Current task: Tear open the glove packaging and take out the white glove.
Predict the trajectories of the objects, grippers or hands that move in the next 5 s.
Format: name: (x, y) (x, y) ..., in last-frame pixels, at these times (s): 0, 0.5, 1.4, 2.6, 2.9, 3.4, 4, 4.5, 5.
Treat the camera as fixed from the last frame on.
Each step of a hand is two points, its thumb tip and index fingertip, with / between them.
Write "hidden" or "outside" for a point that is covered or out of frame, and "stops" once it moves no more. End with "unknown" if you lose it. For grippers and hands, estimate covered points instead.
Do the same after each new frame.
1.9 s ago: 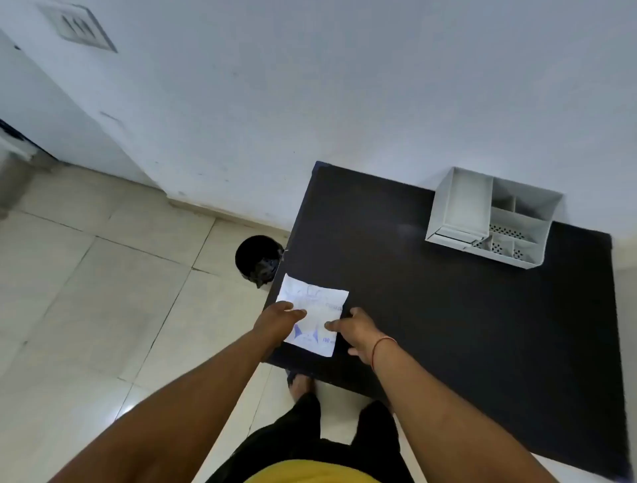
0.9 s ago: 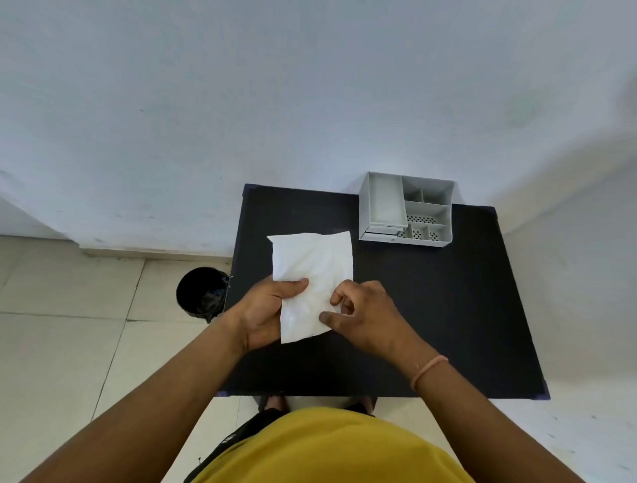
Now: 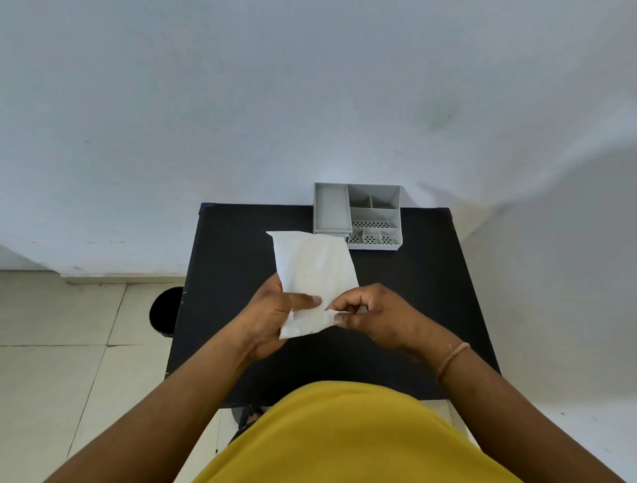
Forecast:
white glove packet with blue print: (313, 279) (307, 286) (296, 300) (316, 304) (313, 320) (291, 330) (265, 329) (278, 341) (256, 322)
left hand: (316, 309)/(315, 272) (299, 314)/(311, 275) (302, 304)/(287, 272) (300, 288)/(282, 276) (278, 296)/(280, 287) (281, 306)/(278, 290) (233, 321)/(249, 317) (242, 324)/(260, 321) (219, 308)/(227, 313)
right hand: (335, 318)/(327, 314) (334, 336)/(327, 309) (293, 304)/(298, 308) (330, 303)/(332, 297) (339, 314)/(346, 306) (316, 314)/(299, 314) (301, 344)/(294, 326) (306, 347)/(295, 338) (347, 317)/(352, 304)

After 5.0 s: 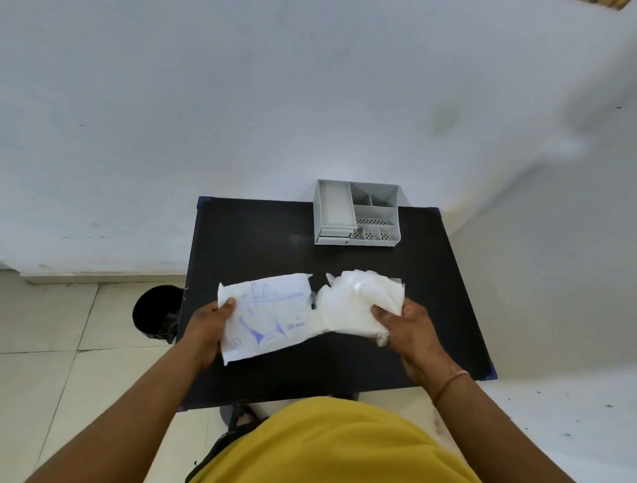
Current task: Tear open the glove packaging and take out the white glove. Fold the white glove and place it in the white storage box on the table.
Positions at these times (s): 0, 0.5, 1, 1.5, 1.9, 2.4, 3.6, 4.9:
white glove packet with blue print: (267, 316) (277, 331) stops
white gloves: (358, 304) (387, 292) (390, 305) (408, 287) (413, 291) (418, 287) (428, 293) (380, 263)
left hand: (234, 301)/(240, 307) (322, 314)/(333, 318) (385, 301)/(364, 277) (403, 283)/(400, 278) (412, 306)/(384, 266) (409, 295)/(400, 281) (390, 251)/(405, 272) (365, 250)/(368, 245)
right hand: (374, 305)/(377, 293) (401, 311)/(389, 299) (431, 296)/(403, 296) (427, 306)/(413, 283) (432, 294)/(424, 267) (440, 275)/(427, 246) (442, 285)/(419, 281) (439, 273)/(423, 232)

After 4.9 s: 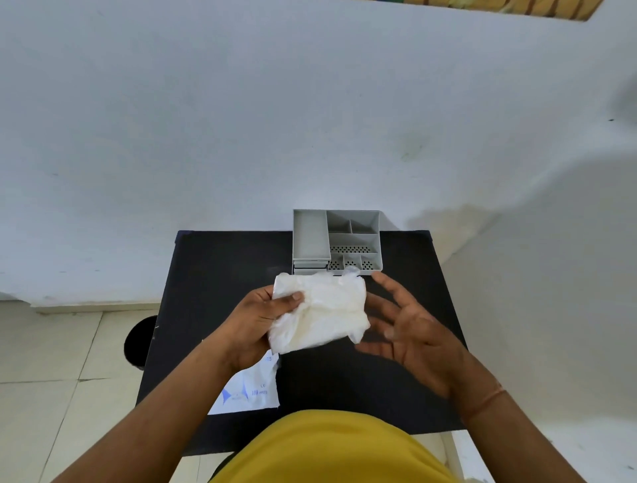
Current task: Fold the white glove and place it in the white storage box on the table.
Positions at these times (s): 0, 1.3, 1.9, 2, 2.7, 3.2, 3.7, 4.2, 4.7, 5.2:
white gloves: (320, 312) (313, 313) (313, 332) (317, 335) (328, 307) (333, 295) (342, 284) (337, 275) (338, 281) (316, 291)
left hand: (302, 298)/(310, 291) (304, 324)/(312, 297) (291, 340)/(309, 314) (292, 342)/(313, 315) (319, 283)/(323, 289) (326, 247)/(328, 271) (308, 265)/(305, 266) (306, 278)/(310, 277) (292, 282)/(297, 295) (299, 296)/(302, 289)
right hand: (376, 327)/(369, 277) (325, 328)/(323, 322) (378, 319)/(336, 322) (372, 317)/(334, 320) (349, 314)/(343, 299) (344, 318)/(342, 306) (348, 301)/(347, 289) (342, 292)/(344, 280) (337, 299)/(338, 291) (327, 299)/(324, 294)

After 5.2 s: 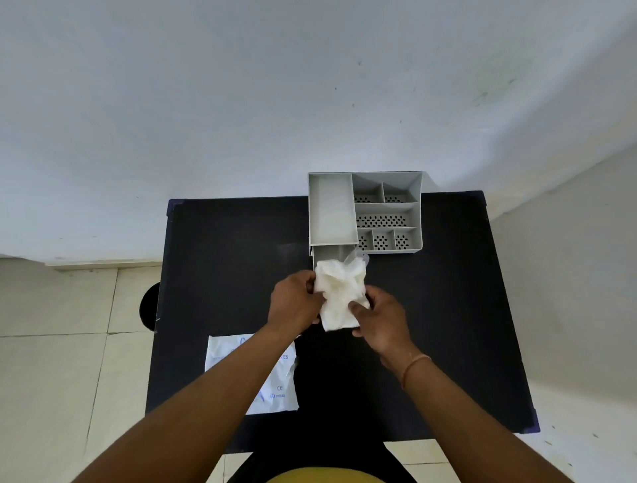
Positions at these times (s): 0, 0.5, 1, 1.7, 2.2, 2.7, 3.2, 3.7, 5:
white gloves: (340, 290) (333, 268) (332, 266) (332, 274) (330, 271) (334, 269) (333, 271) (335, 274) (332, 277)
small white organizer drawer: (331, 261) (331, 261) (331, 261) (334, 279) stops
left hand: (319, 296)/(322, 286) (308, 263)/(307, 250) (332, 292)/(319, 275) (317, 312)/(320, 309) (319, 314)/(325, 298) (325, 283)/(322, 253) (321, 286)/(317, 247) (324, 284)/(316, 261) (309, 291)/(324, 284)
right hand: (353, 303)/(351, 294) (350, 274)/(351, 264) (345, 276)/(350, 271) (340, 297)/(348, 286) (326, 289)/(342, 260) (334, 283)/(345, 257) (342, 290)/(347, 258) (349, 276)/(347, 258) (353, 277)/(347, 247)

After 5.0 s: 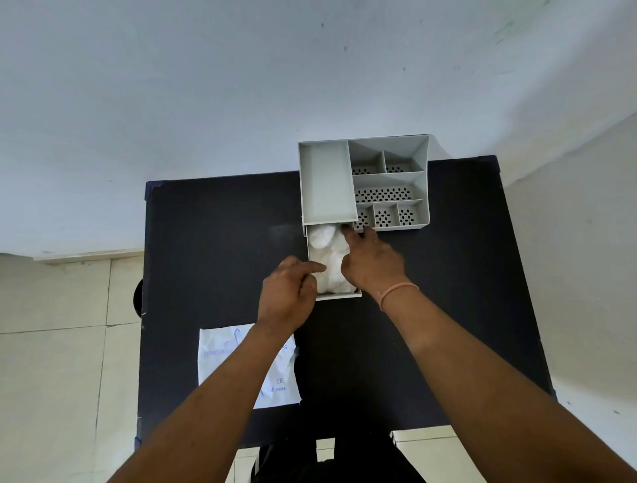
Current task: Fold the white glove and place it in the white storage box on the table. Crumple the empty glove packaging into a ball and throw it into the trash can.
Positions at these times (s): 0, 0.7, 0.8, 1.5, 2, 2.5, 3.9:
white glove packet with blue print: (244, 364) (244, 364) (244, 364) (244, 364) (244, 364) (244, 364) (137, 478)
white gloves: (330, 260) (329, 257) (329, 257) (330, 246) (332, 229) hidden hidden
small white organizer drawer: (332, 263) (332, 263) (332, 263) (331, 250) (332, 233) (330, 229) (327, 236)
left hand: (305, 277)/(321, 268) (310, 287)/(321, 283) (313, 286)/(322, 283) (310, 264)/(299, 267) (306, 234)/(309, 234) (309, 227)/(311, 226) (234, 364)/(236, 319)
right hand: (353, 258)/(346, 226) (354, 278)/(344, 249) (350, 277)/(343, 248) (348, 260)/(338, 248) (349, 239)/(350, 231) (349, 231)/(349, 225) (250, 317)/(224, 322)

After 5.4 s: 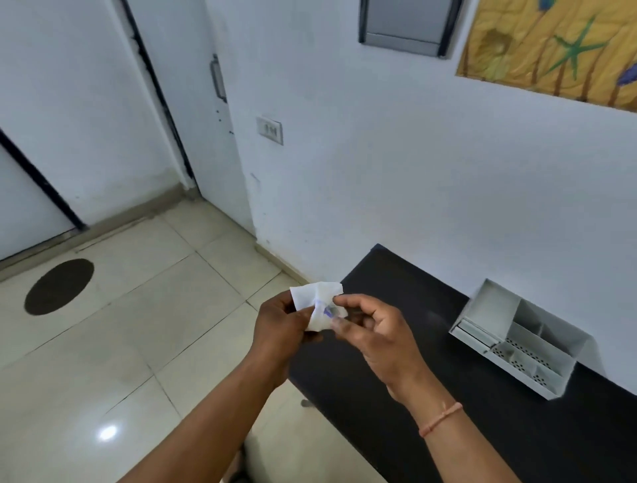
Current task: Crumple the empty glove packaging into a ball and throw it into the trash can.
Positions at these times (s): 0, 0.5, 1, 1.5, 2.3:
white glove packet with blue print: (318, 305) (174, 220) (235, 182) (272, 186) (295, 268)
left hand: (319, 306)/(311, 292) (218, 253)/(223, 245) (239, 220)/(243, 220) (269, 217)/(272, 217) (285, 275)/(290, 276)
right hand: (334, 315)/(336, 298) (231, 250)/(231, 241) (268, 225)/(270, 219) (287, 230)/(291, 226) (296, 293)/(299, 295)

